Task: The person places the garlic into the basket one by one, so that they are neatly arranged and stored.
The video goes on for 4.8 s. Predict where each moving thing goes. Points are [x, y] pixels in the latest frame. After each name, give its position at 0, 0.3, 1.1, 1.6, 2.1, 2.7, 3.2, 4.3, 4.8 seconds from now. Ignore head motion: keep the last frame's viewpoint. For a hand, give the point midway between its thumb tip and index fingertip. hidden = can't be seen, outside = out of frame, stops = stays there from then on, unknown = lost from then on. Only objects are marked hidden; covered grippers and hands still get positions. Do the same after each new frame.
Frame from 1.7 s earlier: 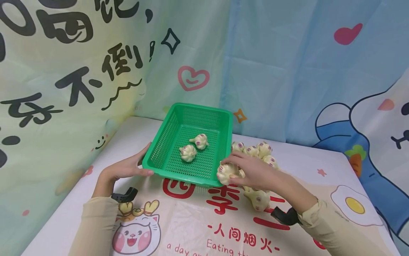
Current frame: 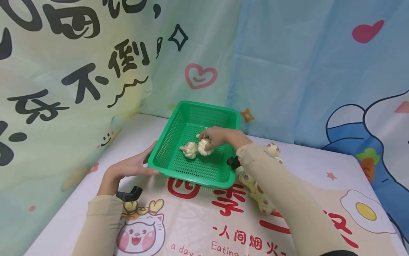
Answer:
right hand: [207, 144] [204, 144] [201, 143] [199, 136] [224, 144] [259, 191] [266, 203] stops

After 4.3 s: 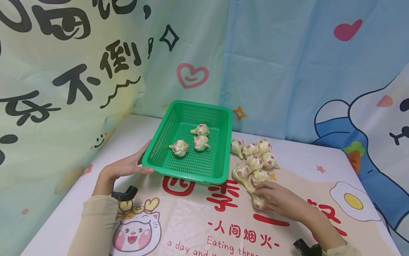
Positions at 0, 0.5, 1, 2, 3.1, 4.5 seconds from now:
white garlic bulb: [259, 201] [260, 201] [258, 202] [257, 200] [245, 176] [208, 147]
right hand: [260, 200] [261, 199] [258, 201] [257, 199] [248, 176] [210, 150]

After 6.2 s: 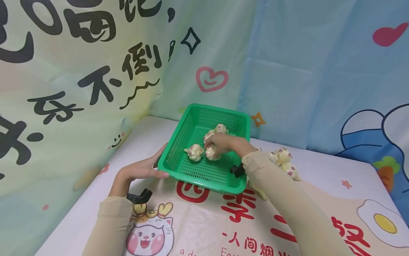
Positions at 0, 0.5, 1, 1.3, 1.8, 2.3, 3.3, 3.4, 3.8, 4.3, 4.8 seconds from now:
right hand: [213, 152] [211, 149] [210, 148] [210, 147] [213, 144] [217, 144] [233, 159] [236, 159] [250, 160] [268, 164] [287, 167]

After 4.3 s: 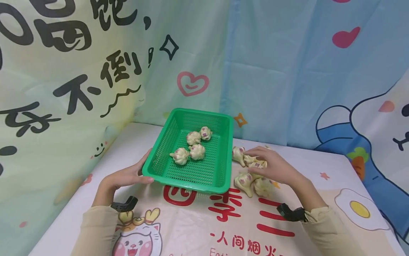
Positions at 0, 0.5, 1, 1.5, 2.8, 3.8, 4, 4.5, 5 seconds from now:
purple-streaked garlic bulb: [271, 167] [271, 167] [271, 167] [272, 166] [274, 168] [268, 166] [264, 165] [251, 161] [235, 154]
right hand: [249, 161] [268, 163] [278, 162] [275, 164] [278, 165] [271, 163] [268, 163] [256, 159] [240, 152]

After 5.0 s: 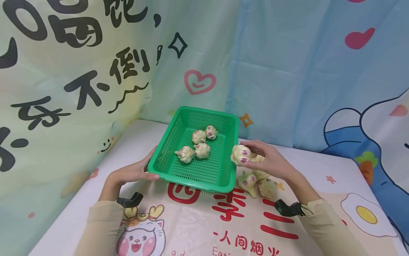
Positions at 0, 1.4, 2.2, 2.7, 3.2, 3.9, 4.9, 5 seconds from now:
purple-streaked garlic bulb: [241, 154] [203, 129] [191, 134] [190, 138] [193, 143] stops
right hand: [246, 153] [208, 128] [195, 132] [194, 136] [195, 142] [195, 143] [231, 140] [244, 145]

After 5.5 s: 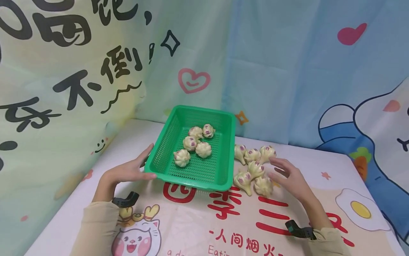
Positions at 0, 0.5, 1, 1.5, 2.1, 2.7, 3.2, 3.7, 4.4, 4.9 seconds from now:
white garlic bulb: [263, 186] [263, 186] [263, 185] [263, 185] [264, 186] [267, 187] [268, 186] [264, 180] [249, 168] [232, 151]
right hand: [271, 165] [268, 180] [265, 181] [266, 181] [267, 180] [269, 182] [270, 181] [267, 176] [252, 163] [236, 150]

